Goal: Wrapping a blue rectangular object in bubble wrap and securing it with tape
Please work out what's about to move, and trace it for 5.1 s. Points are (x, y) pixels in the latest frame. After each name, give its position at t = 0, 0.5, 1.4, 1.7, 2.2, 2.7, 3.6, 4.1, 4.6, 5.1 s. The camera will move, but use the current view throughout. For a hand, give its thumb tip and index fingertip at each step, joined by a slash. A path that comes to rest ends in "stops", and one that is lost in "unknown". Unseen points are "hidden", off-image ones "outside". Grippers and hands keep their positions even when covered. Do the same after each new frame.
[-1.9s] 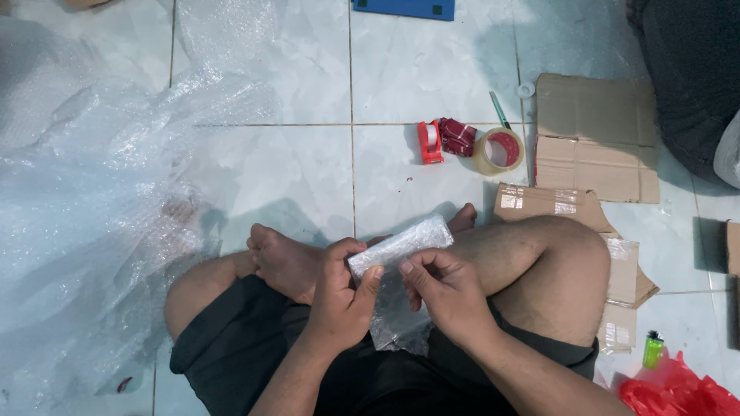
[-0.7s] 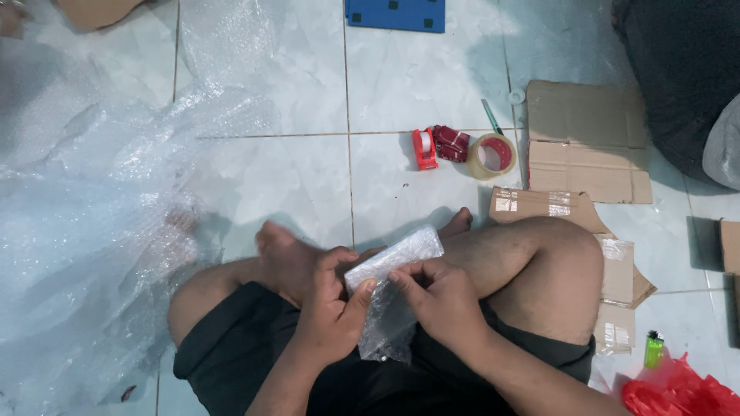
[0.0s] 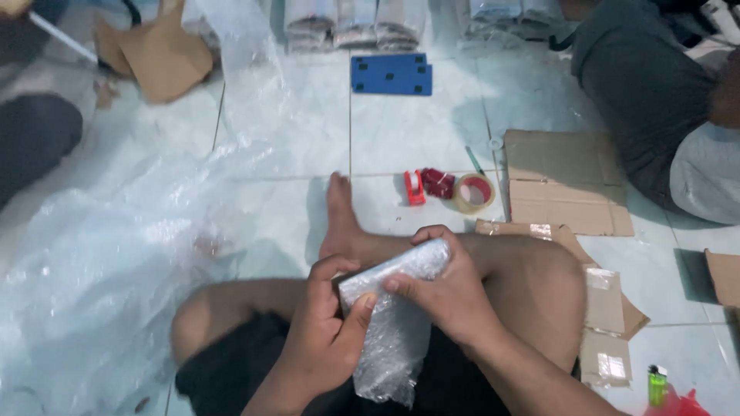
bubble-wrapped blue rectangular plate: (393, 318) (505, 20) (351, 135) (355, 144) (321, 41) stops
red tape dispenser: (414, 187) (414, 187) (414, 187) (414, 187) (400, 165) (407, 169) (404, 161) (405, 154) (369, 83) (361, 87)
left hand: (370, 305)/(359, 264) outside (341, 134)/(332, 130) (343, 151)/(331, 143) (330, 19)/(349, 32) unknown
right hand: (392, 286)/(413, 245) outside (406, 154)/(433, 144) (415, 186)/(432, 186) (396, 162)/(412, 163) (407, 165)/(420, 164) (410, 163)/(418, 164) (410, 167)/(422, 160) (370, 109)/(396, 86) (383, 118)/(382, 116)

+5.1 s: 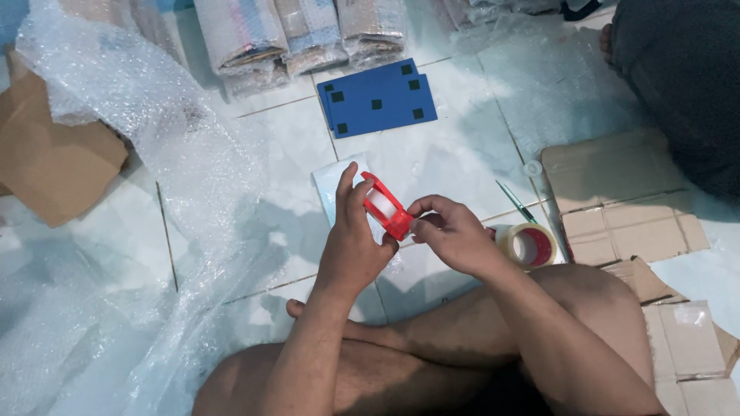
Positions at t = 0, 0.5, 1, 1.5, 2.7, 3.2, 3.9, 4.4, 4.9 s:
red tape dispenser: (386, 207) (391, 209) (389, 202) (377, 200) (372, 199) (372, 200) (373, 200) (361, 200) (416, 199)
left hand: (390, 237)/(371, 179) (389, 237)/(377, 182) (390, 235)/(366, 173) (385, 233)/(352, 168) (386, 231)/(342, 169) (387, 233)/(342, 170) (388, 213)/(338, 176) (377, 204)/(323, 179) (360, 234)/(312, 221)
right hand: (417, 228)/(410, 216) (406, 223)/(403, 231) (405, 218)/(404, 232) (406, 225)/(405, 241) (398, 237)/(396, 249) (392, 235)/(396, 248) (388, 228)/(396, 233) (389, 238)/(401, 207) (423, 209)/(435, 172)

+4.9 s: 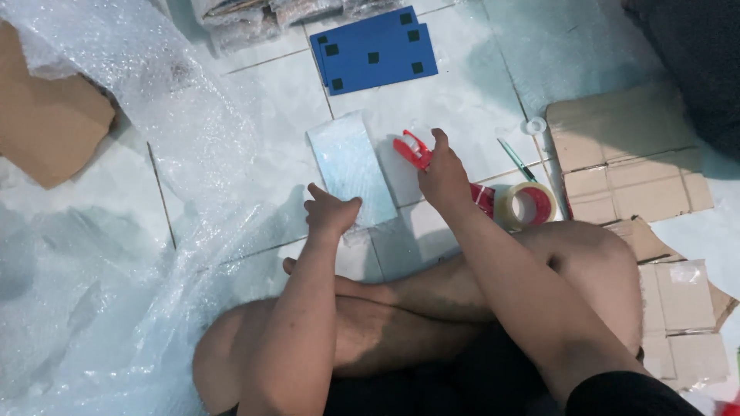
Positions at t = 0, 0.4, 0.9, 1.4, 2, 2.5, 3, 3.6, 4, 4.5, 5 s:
bubble-wrapped blue rectangular plate: (351, 171) (351, 168) (341, 165) hidden hidden (382, 142) (356, 199) (388, 215) (388, 224) (379, 233) (398, 244)
left hand: (359, 199)/(310, 186) (354, 213)/(326, 203) (359, 186)/(352, 167) (329, 179)/(341, 173) (352, 182)/(356, 170) (370, 190)/(310, 142) (368, 190)/(367, 160) (367, 196)/(366, 185) (345, 225)/(357, 215) (360, 225)/(379, 248) (355, 217)/(364, 226)
right hand: (424, 171)/(437, 132) (384, 210)/(399, 173) (396, 190)/(417, 130) (392, 192)/(411, 130) (391, 184)/(455, 112) (411, 179)/(478, 105) (420, 164)/(462, 87) (422, 181)/(466, 89) (437, 187)/(489, 92) (426, 199)/(452, 96) (405, 215)/(449, 98)

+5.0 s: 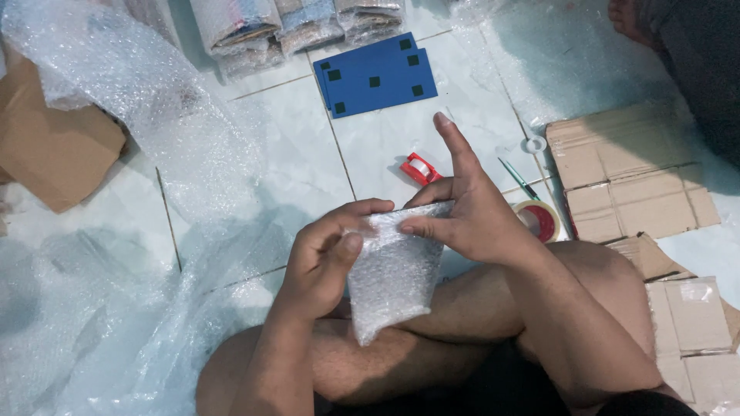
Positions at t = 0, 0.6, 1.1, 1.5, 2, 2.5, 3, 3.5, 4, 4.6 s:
bubble-wrapped blue rectangular plate: (393, 268) (395, 273) (374, 248) (374, 236) (379, 231) (376, 221) (376, 220) (378, 239) (350, 194) (344, 206)
left hand: (357, 234)/(366, 243) (370, 244)/(377, 219) (352, 232)/(356, 218) (358, 223)/(364, 208) (370, 226)/(377, 209) (368, 226)/(374, 214) (357, 231)/(361, 220) (362, 229)/(364, 200) (287, 186)/(261, 158) (296, 214)/(279, 186)
right hand: (407, 230)/(447, 118) (424, 232)/(420, 128) (452, 166)/(443, 150) (390, 222)/(393, 228) (385, 211)/(388, 228) (373, 217)/(380, 222) (363, 224)/(408, 194) (380, 228)/(393, 177) (403, 221)/(403, 215) (385, 252)/(379, 196)

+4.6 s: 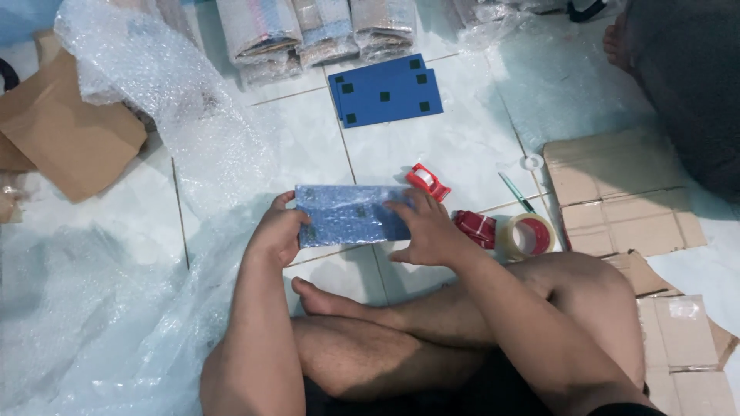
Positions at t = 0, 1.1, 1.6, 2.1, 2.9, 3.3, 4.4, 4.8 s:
bubble-wrapped blue rectangular plate: (354, 215) (362, 226) (362, 226) (362, 226) (362, 226) (362, 226) (418, 189) (441, 137)
small cardboard piece with red print: (676, 356) (676, 356) (680, 335) (689, 364) outside (695, 244) (320, 178) (328, 191)
left hand: (308, 220)/(293, 193) (450, 244)/(435, 217) (730, 357)/(666, 330) (666, 311)/(599, 302) (727, 341)/(691, 276) (620, 260)/(621, 222) (288, 196)/(274, 197) (303, 210)/(286, 209)
right hand: (392, 260)/(388, 207) (596, 231)/(600, 214) (698, 333)/(724, 333) (713, 351)/(731, 344) outside outside/(738, 203) (462, 193)/(457, 188) (477, 166)/(498, 158)

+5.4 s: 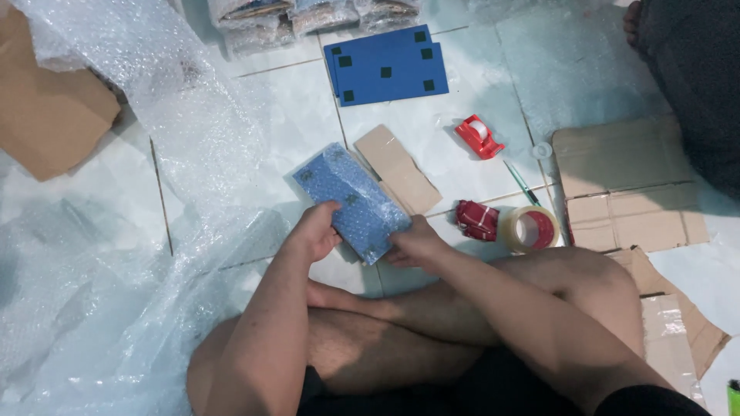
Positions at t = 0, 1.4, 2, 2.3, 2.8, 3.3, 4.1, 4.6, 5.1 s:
bubble-wrapped blue rectangular plate: (350, 202) (349, 195) (358, 184) (358, 184) (358, 184) (375, 171) (358, 161) (348, 176) (364, 193)
small cardboard piece with red print: (387, 179) (383, 198) (393, 196) (395, 196) (394, 194) (409, 178) (394, 166) (377, 181) (375, 219)
left hand: (343, 200)/(334, 200) (354, 203)/(347, 182) (388, 188)/(369, 179) (396, 193)/(370, 178) (396, 191)/(368, 181) (399, 193)/(380, 182) (399, 188)/(364, 175) (375, 193)/(350, 184) (357, 224)/(337, 199)
right hand: (391, 239)/(412, 221) (387, 213)/(392, 182) (382, 208)/(385, 196) (386, 204)/(390, 195) (398, 194)/(393, 190) (408, 175)/(408, 175) (401, 177)/(395, 189) (393, 199)/(392, 214) (385, 250)/(389, 251)

